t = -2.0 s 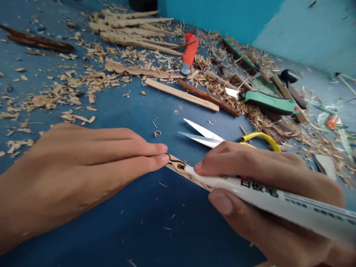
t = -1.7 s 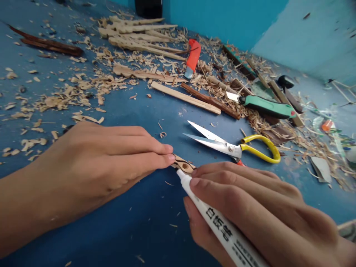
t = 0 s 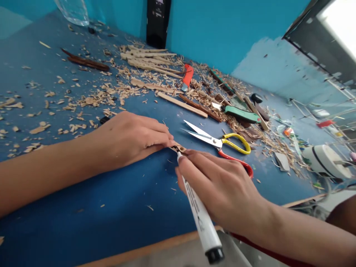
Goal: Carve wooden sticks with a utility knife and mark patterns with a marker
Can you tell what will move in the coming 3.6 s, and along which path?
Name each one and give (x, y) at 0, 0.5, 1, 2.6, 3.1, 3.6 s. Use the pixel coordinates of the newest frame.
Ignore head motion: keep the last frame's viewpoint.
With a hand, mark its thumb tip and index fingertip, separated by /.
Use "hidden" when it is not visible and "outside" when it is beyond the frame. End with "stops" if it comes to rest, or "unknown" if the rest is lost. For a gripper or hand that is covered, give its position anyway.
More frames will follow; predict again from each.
white marker pen: (197, 206) (192, 194) (224, 179) (192, 174) (198, 173) (218, 185)
flat wooden stick with marker pattern: (181, 152) (184, 149) (180, 149) hidden hidden (196, 157)
thin carved wooden stick with pointed tip: (182, 149) (186, 147) (182, 147) hidden hidden (202, 157)
right hand: (189, 169)/(181, 170) (193, 168)/(184, 174) (188, 158)/(190, 164) (192, 174)/(192, 179) (199, 176)/(198, 179) (205, 168)/(203, 173)

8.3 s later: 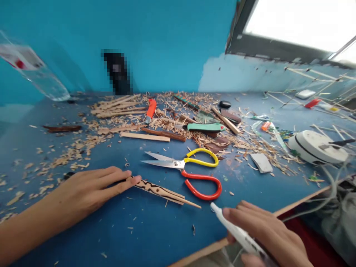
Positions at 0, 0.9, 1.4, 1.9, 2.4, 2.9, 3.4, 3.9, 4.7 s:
white marker pen: hidden (194, 130) (218, 162) stops
flat wooden stick with marker pattern: (159, 192) (151, 192) (151, 192) (151, 192) (151, 192) (151, 192) (155, 194) (152, 176) hidden
thin carved wooden stick with pointed tip: (169, 194) (128, 141) (128, 141) (128, 141) (128, 141) (128, 141) (128, 141) (128, 141) hidden
left hand: (108, 184)/(137, 180) (89, 171)/(104, 149) unknown

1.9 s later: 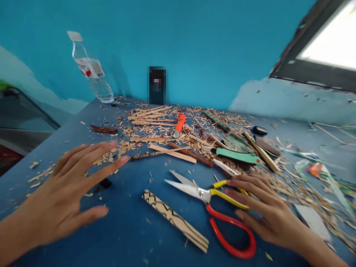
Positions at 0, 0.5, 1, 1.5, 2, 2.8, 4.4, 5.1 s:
flat wooden stick with marker pattern: (175, 220) (175, 220) (175, 220) (179, 223) (181, 203) hidden hidden hidden
green utility knife: (235, 156) (235, 156) (235, 156) (235, 156) (237, 151) hidden (283, 90) hidden
right hand: (238, 206)/(227, 193) (245, 205)/(240, 197) (253, 183)/(250, 173) (242, 164)/(242, 154) (234, 149)/(233, 144) unknown

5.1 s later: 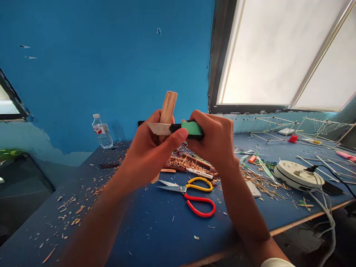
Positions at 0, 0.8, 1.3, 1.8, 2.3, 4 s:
flat wooden stick with marker pattern: (164, 133) (166, 141) (171, 143) (166, 133) (170, 131) (161, 161)
green utility knife: (189, 129) (178, 131) (205, 117) (199, 130) (201, 130) (218, 142)
left hand: (189, 130)/(176, 130) (174, 128)/(174, 131) (189, 131)/(184, 133) (205, 140)/(185, 134) (201, 126)/(185, 134) (171, 171)/(173, 154)
right hand: (188, 132)/(193, 132) (176, 133)/(181, 132) (192, 109)/(193, 111) (196, 130)/(205, 132) (199, 134)/(207, 134) (210, 146)/(204, 142)

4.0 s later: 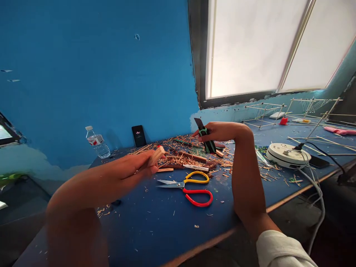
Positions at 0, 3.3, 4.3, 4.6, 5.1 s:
flat wooden stick with marker pattern: (150, 162) (144, 156) (144, 132) (156, 135) (159, 142)
green utility knife: (205, 136) (192, 134) (168, 126) (169, 128) (169, 133)
left hand: (158, 169)/(162, 153) (156, 154)/(153, 155) (160, 126)/(156, 127) (164, 127)/(163, 127) (165, 132)/(162, 131)
right hand: (198, 141)/(193, 138) (186, 128)/(187, 128) (167, 127)/(170, 127) (168, 129)/(171, 127) (169, 136)/(173, 131)

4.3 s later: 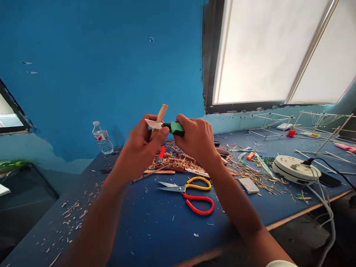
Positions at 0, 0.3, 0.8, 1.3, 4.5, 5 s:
flat wooden stick with marker pattern: (154, 132) (162, 136) (164, 143) hidden (142, 145) (146, 146)
green utility knife: (176, 128) (175, 130) (174, 135) (195, 125) hidden (187, 152)
right hand: (175, 129)/(178, 129) (174, 131)/(178, 129) (174, 137)/(178, 133) (191, 129)/(195, 128) unknown

